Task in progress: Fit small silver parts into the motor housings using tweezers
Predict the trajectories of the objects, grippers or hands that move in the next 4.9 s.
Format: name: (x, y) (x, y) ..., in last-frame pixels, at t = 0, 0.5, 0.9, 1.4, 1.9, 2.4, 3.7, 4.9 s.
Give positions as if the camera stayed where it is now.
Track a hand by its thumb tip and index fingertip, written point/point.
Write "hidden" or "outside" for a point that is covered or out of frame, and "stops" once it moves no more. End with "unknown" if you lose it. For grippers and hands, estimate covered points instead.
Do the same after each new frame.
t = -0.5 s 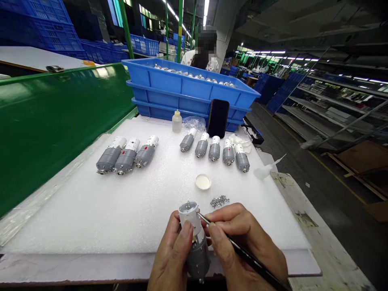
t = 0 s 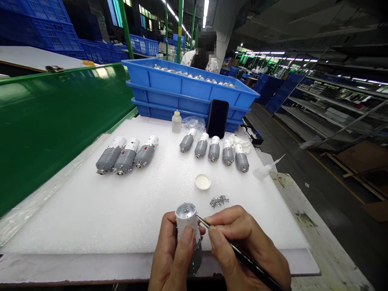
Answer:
grey and white motor housing: hidden (179, 231) (177, 228) (178, 223) (185, 256) (187, 257) (179, 238) (185, 239)
long black tweezers: (241, 256) (239, 256) (234, 258) (233, 254) (255, 255) (255, 257) (245, 225) (252, 237)
right hand: (213, 225)/(215, 245) (208, 228)/(211, 249) (209, 224)/(207, 248) (206, 222)/(207, 240) (215, 234)/(224, 241) (213, 235)/(212, 245) (220, 211)/(221, 214) (218, 227)/(223, 236)

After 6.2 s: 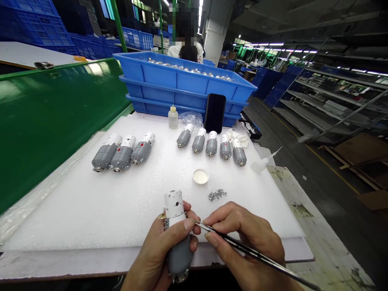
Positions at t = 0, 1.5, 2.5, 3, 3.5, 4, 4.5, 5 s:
grey and white motor housing: (177, 236) (173, 234) (175, 232) (172, 231) (174, 224) (174, 223) (175, 224) (170, 219)
long black tweezers: (256, 255) (248, 229) (220, 177) (253, 200) (231, 244) (230, 243) (231, 244) (225, 245)
left hand: (194, 215)/(190, 208) (188, 209)/(186, 204) (182, 207)/(186, 209) (178, 207)/(177, 215) (183, 205)/(175, 211) (182, 205)/(174, 210) (180, 206)/(175, 211) (177, 209)/(166, 209)
right hand: (212, 230)/(214, 243) (211, 224)/(218, 231) (204, 177)/(209, 185) (212, 186)/(216, 198) (202, 216)/(201, 231) stops

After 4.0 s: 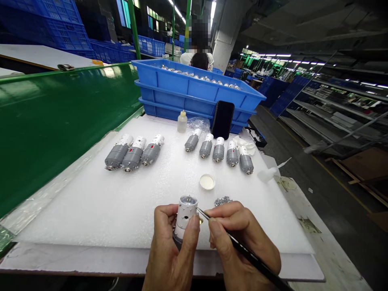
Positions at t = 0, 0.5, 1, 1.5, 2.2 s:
grey and white motor housing: (185, 226) (186, 227) (181, 222) (181, 218) (182, 216)

